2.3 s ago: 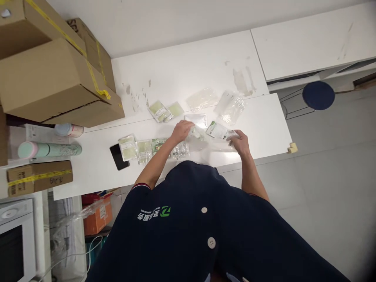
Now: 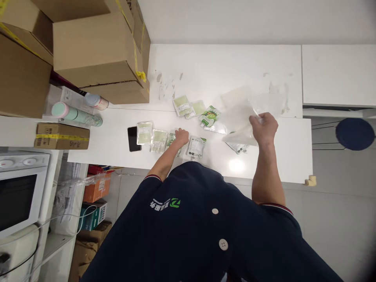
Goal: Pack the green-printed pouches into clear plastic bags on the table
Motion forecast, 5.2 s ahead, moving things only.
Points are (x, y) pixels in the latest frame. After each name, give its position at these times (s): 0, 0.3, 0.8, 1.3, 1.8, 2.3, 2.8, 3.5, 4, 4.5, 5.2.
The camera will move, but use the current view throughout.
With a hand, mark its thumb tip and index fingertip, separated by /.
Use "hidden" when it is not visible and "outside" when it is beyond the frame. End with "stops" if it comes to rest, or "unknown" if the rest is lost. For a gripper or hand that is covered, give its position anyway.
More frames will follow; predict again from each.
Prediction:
pale green sachet with white label: (145, 133) (145, 133) (145, 133) (145, 133) (145, 133) (145, 135) (155, 132) (174, 127) (201, 117) (195, 123) (191, 123)
pale green sachet with white label: (159, 141) (159, 141) (159, 141) (159, 141) (161, 141) (182, 128) (189, 119) hidden hidden hidden (208, 114)
green-printed spout pouch: (173, 142) (194, 139) (189, 144) stops
clear plastic bag: hidden hidden hidden hidden (145, 134) (144, 135) (152, 132) (172, 127) (198, 112) (200, 116) (243, 105)
clear plastic bag: (238, 121) (230, 129) (220, 122) (242, 114) stops
left hand: (187, 138)/(187, 137) (197, 129)/(197, 133) (184, 128)/(182, 123) (170, 131)/(172, 131) (166, 153)/(153, 147) (151, 146)/(148, 146) (152, 138)/(153, 141) (152, 128)/(152, 133) (146, 146)/(147, 144) (181, 138)/(181, 136) (195, 158)/(196, 143)
right hand: (250, 117)/(253, 119) (239, 126)/(241, 122) (226, 117)/(230, 120) unknown

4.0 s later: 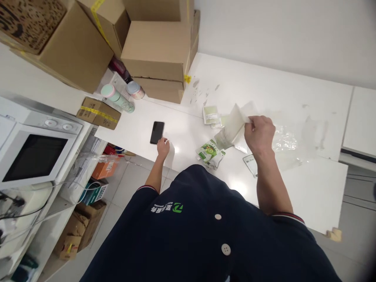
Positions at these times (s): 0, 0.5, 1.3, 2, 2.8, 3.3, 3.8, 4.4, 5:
pale green sachet with white label: (230, 129) (221, 133) (214, 131) stops
green-printed spout pouch: (209, 152) (209, 152) (210, 151) (210, 143) stops
white and green spout pouch: (251, 164) (251, 164) (251, 164) (242, 147) (237, 146) stops
clear plastic bag: (236, 124) (237, 128) (277, 129) hidden hidden hidden (283, 151) (273, 136) (211, 161)
left hand: (168, 141)/(168, 140) (204, 144)/(204, 141) (210, 167)/(215, 153) (213, 157)/(211, 146) (207, 158)/(201, 147) (207, 156)/(204, 145) (207, 155)/(208, 147) (207, 162)/(208, 157) (205, 170)/(203, 170)
right hand: (251, 122)/(247, 118) (261, 132)/(261, 124) (275, 150)/(287, 146) (241, 161)/(245, 155) (208, 199)/(207, 196) unknown

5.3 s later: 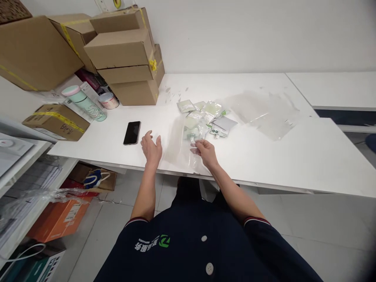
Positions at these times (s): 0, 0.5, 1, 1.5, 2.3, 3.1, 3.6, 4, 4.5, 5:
pale green sachet with white label: (192, 121) (192, 121) (192, 121) (196, 106) (171, 158) (161, 147) (159, 146) (161, 149) (157, 153) (161, 155)
clear plastic bag: (185, 143) (179, 150) (171, 139) (171, 141) (170, 141) (161, 140) (160, 139) (161, 141) (157, 151) (162, 149)
left hand: (165, 137)/(159, 133) (165, 136)/(166, 136) (177, 153)/(174, 147) (169, 171)/(171, 165) (162, 174)/(164, 172) (143, 148)/(144, 148) (149, 142)/(149, 139) (150, 150)/(154, 146) (152, 155)/(148, 154) (152, 147)/(152, 144)
right hand: (195, 141)/(197, 143) (189, 159)/(193, 158) (197, 139)/(198, 141) (201, 112)/(197, 107) (175, 164)/(168, 155) (169, 140)/(168, 143) (166, 148)/(162, 139) (174, 149)/(166, 149) (162, 137)/(157, 135) (164, 157)/(158, 154)

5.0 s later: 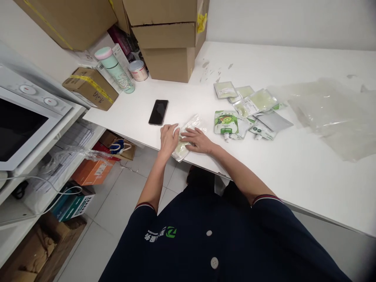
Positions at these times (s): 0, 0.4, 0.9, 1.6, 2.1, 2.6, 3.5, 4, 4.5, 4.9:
pale green sachet with white label: (184, 143) (191, 141) (190, 139) (187, 139) (182, 115) stops
green-printed spout pouch: (227, 123) (227, 123) (227, 123) (227, 123) (227, 123) (227, 123) (227, 123) (227, 123) (228, 119) (245, 116)
white and green spout pouch: (242, 127) (242, 127) (242, 127) (242, 127) (242, 127) (242, 127) (242, 127) (250, 125) (259, 124) (266, 122)
clear plastic bag: (188, 137) (192, 137) (190, 137) (187, 139) (182, 115) stops
clear plastic bag: hidden hidden hidden hidden (342, 97) (350, 101) (356, 114) (302, 129) (199, 104) (200, 99)
left hand: (178, 132)/(177, 128) (186, 126)/(183, 126) (184, 125)/(182, 125) (182, 122)/(179, 115) (181, 102)/(178, 99) (181, 102)/(181, 101) (231, 118)/(229, 110) (260, 114)/(253, 103) (187, 91)/(187, 100) (192, 86)/(199, 96)
right hand: (187, 145)/(182, 141) (205, 134)/(198, 127) (200, 129)/(191, 121) (190, 129)/(190, 125) (204, 129)/(204, 119) (337, 111)/(354, 102) outside outside/(331, 129) (232, 128)/(237, 116) (245, 132)/(238, 123)

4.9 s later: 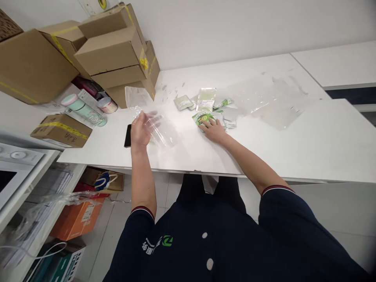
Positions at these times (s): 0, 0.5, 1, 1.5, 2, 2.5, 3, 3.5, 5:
green-printed spout pouch: (206, 120) (230, 103) (204, 142) (198, 153) (198, 155) (198, 157) (201, 141) (203, 140) (197, 140)
clear plastic bag: (152, 118) (183, 132) (189, 141) (191, 138) (192, 139) (192, 140) (197, 133) (195, 131) (189, 139)
left hand: (141, 110)/(153, 116) (170, 134)/(178, 127) (193, 162)/(195, 161) (196, 166)/(197, 168) (186, 168)/(190, 162) (183, 159)/(188, 160) (191, 130)/(195, 128) (187, 147)/(199, 134) (196, 146)/(198, 137)
right hand: (207, 132)/(200, 126) (242, 106)/(234, 110) (216, 137)/(216, 139) (208, 148)/(207, 150) (206, 164)/(203, 152) (211, 162)/(203, 155) (209, 138)/(211, 142) (207, 146)/(210, 131) (204, 140)/(201, 131)

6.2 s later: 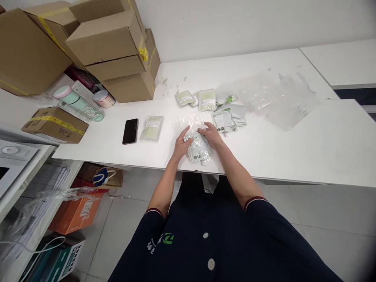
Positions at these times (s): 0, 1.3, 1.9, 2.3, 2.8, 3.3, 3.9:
green-printed spout pouch: (198, 146) (170, 130) stops
clear plastic bag: (196, 139) (170, 130) stops
clear plastic bag: (258, 96) (258, 96) (275, 92) (281, 71) (217, 112) (200, 126) (198, 136)
left hand: (194, 138)/(189, 127) (177, 131)/(175, 124) (176, 128)/(173, 122) (184, 125)/(182, 118) (197, 135)/(198, 133) (186, 140)/(185, 137) (174, 135)/(169, 127)
right hand: (198, 129)/(200, 124) (177, 119)/(178, 117) (254, 106)/(255, 103) (283, 93)/(274, 94) (223, 130)/(220, 129) (212, 126)/(208, 131) (219, 132)/(217, 129)

